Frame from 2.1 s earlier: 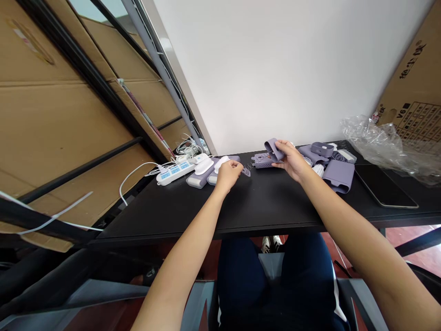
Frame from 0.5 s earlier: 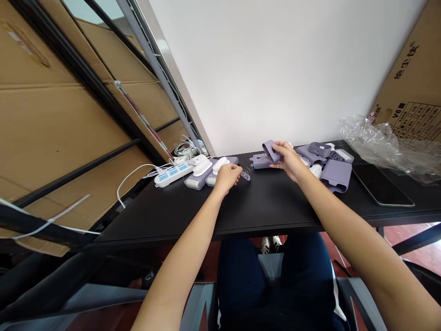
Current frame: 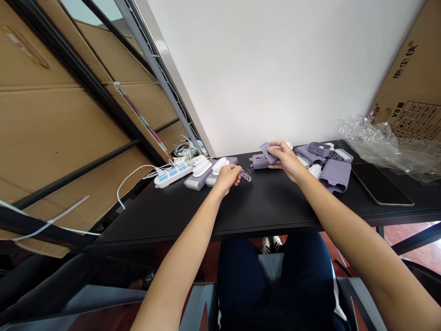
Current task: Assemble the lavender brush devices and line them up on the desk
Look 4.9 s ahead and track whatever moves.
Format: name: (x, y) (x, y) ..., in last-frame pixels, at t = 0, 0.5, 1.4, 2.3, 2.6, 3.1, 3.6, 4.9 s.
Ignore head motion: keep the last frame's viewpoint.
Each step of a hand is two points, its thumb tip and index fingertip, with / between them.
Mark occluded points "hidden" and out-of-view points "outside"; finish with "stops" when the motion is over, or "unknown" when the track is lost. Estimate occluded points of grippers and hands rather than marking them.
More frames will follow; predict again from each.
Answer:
lavender end cap: (269, 152) (267, 151) (269, 157) (271, 171) (274, 175) stops
lavender brush body: (260, 162) (260, 162) (260, 162) (260, 162) (260, 162) (260, 162) (273, 158) (245, 147)
white oval brush head: (289, 145) (289, 145) (289, 145) (289, 145) (289, 145) (287, 148) (284, 153) (262, 141)
left hand: (242, 171)/(242, 171) (242, 172)/(244, 172) (245, 171)/(248, 172) (242, 173)/(245, 176) (243, 172)/(245, 175) (242, 166)/(245, 166) (267, 168)/(266, 154) (236, 140)/(251, 141)
right hand: (268, 149)/(270, 146) (264, 150)/(267, 146) (263, 158)/(264, 152) (263, 168)/(270, 160) (277, 155)/(279, 155) (288, 156)/(285, 151) (285, 158)/(286, 152) (264, 147)/(264, 139)

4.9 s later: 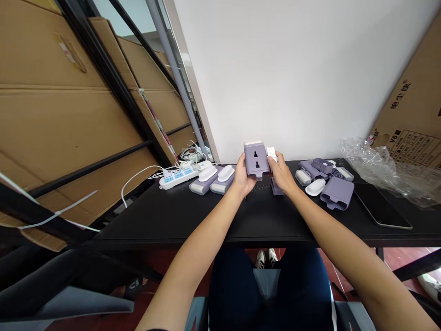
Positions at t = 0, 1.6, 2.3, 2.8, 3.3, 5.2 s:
lavender end cap: (276, 188) (276, 188) (276, 188) (276, 187) (274, 162) (274, 165)
metal spring with lavender plate: (261, 188) (261, 188) (261, 188) (261, 188) (252, 159) (254, 165)
lavender brush body: (256, 159) hidden (249, 165) (228, 163) (225, 159) (225, 160)
white oval brush head: (271, 154) (266, 166) (256, 159) (225, 153) (223, 150) (227, 151)
right hand: (271, 159)/(270, 152) (266, 163)/(265, 158) (270, 160)/(268, 162) (272, 197)/(267, 177) (274, 164)/(271, 155) (266, 168)/(270, 159)

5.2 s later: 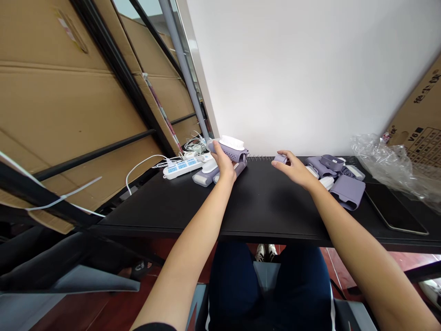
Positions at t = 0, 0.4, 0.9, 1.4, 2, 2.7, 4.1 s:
lavender end cap: (280, 159) (279, 161) (276, 162) (271, 165) stops
lavender brush body: (229, 152) (230, 152) (232, 153) (241, 155) (252, 156) (248, 156) (247, 156)
white oval brush head: (232, 143) (233, 142) (235, 144) (245, 146) (259, 147) (253, 147) (252, 145)
right hand: (272, 162)/(276, 153) (270, 163)/(277, 156) (268, 165)/(272, 156) (263, 171)/(265, 158) (264, 168)/(269, 154) stops

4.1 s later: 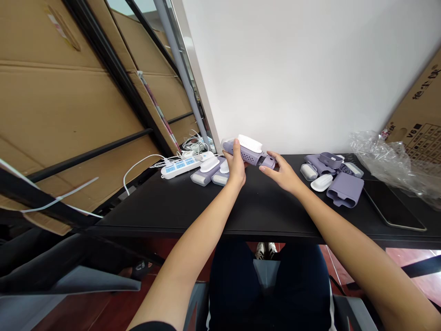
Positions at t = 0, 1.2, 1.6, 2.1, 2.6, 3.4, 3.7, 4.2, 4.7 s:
lavender end cap: (268, 162) (266, 162) (266, 162) (265, 163) (266, 162) (267, 165) (266, 169) (260, 180) (256, 181)
lavender brush body: (245, 154) (244, 155) (244, 154) (246, 156) (248, 156) (251, 158) (257, 161) (259, 175) (256, 175)
white oval brush head: (249, 143) (247, 145) (246, 145) (249, 148) (250, 147) (254, 147) (259, 152) (258, 164) (257, 165)
left hand: (234, 140)/(232, 141) (233, 145)/(231, 145) (234, 144)/(231, 144) (236, 145)/(233, 145) (237, 146)/(234, 145) (240, 145)/(240, 146) (248, 145)/(250, 146) (250, 155)/(256, 161) (254, 153)/(256, 157)
right hand: (260, 168)/(265, 151) (257, 167)/(265, 150) (258, 168)/(265, 150) (258, 168)/(264, 152) (257, 167)/(265, 151) (256, 171)/(264, 151) (257, 177)/(261, 149) (257, 187)/(259, 161) (255, 185)/(256, 168)

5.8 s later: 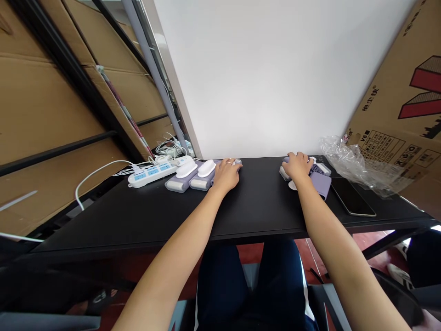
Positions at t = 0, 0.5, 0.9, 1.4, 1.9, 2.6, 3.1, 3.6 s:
lavender brush body: (291, 166) (292, 166) (292, 166) (283, 166) (275, 171) stops
clear-capped roller head: (285, 173) (285, 173) (285, 173) (274, 173) (262, 177) stops
left hand: (236, 172)/(242, 167) (241, 166)/(245, 164) (241, 167)/(245, 165) (242, 167)/(246, 165) (243, 168)/(247, 167) (246, 170)/(250, 168) stops
right hand: (285, 162)/(288, 156) (297, 163)/(294, 159) (291, 163)/(297, 163) (283, 166)/(284, 165) (286, 165)/(280, 162) (282, 165)/(283, 165) (283, 163)/(286, 166) (272, 174)/(278, 166)

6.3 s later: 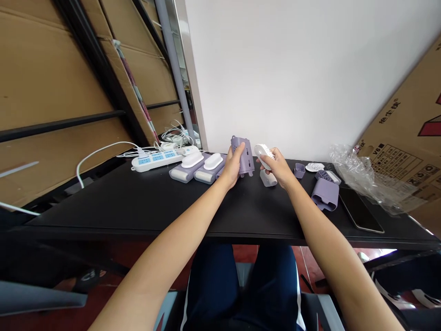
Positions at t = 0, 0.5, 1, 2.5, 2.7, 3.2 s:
lavender brush body: (243, 156) (247, 160) hidden (250, 167) (251, 166) (244, 160)
white oval brush head: (264, 154) (258, 156) (252, 158) (255, 165) (255, 165) (246, 154)

